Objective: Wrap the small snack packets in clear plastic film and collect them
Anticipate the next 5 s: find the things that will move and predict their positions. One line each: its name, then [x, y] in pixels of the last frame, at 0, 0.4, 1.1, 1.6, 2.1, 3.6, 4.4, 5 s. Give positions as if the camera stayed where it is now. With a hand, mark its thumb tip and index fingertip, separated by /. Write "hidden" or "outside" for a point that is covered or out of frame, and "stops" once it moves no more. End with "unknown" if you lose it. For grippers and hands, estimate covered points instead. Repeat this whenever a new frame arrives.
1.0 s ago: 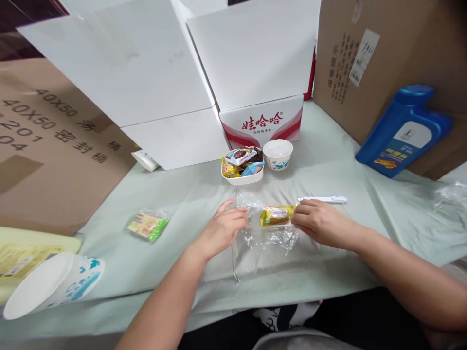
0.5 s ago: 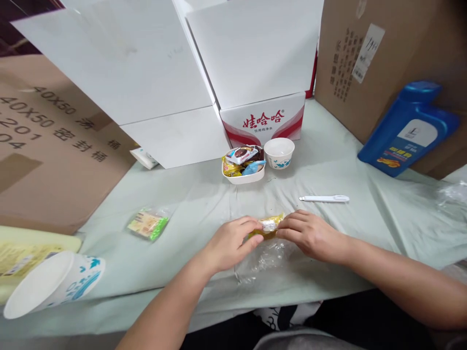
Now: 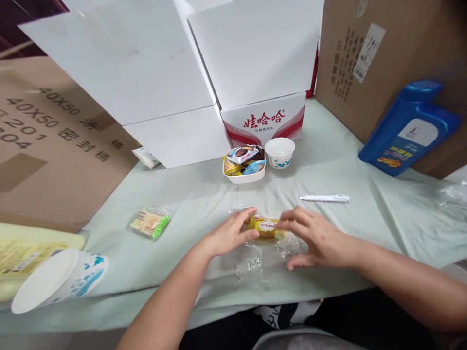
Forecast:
yellow snack packet: [264, 227] [264, 222] [263, 222] [262, 216] [262, 212] [249, 157] stops
clear plastic film sheet: [263, 245] [265, 241] [275, 245] [275, 228] [266, 219] [269, 211] [268, 222] [270, 214]
left hand: [262, 234]/[259, 210] [259, 237]/[255, 205] [254, 243]/[250, 206] [250, 245]/[246, 208] [249, 218]/[249, 210] [262, 241]/[253, 225] [233, 239]/[230, 236] [225, 211]/[222, 210]
right hand: [287, 268]/[275, 229] [303, 228]/[294, 237] [297, 221]/[293, 205] [308, 190]/[308, 190] [291, 219]/[283, 221] [290, 225]/[298, 220] [300, 216]/[292, 214] [309, 185]/[309, 187]

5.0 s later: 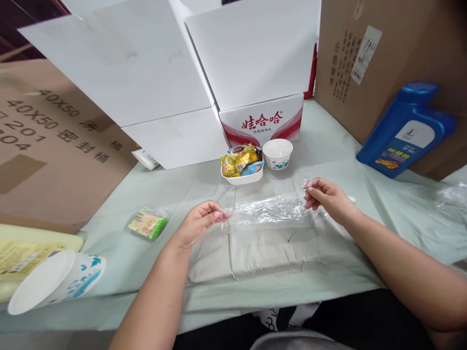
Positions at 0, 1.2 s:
left hand: [222, 212]/[219, 212] [235, 210]/[234, 213]
right hand: [305, 186]/[306, 188] [314, 200]/[317, 204]

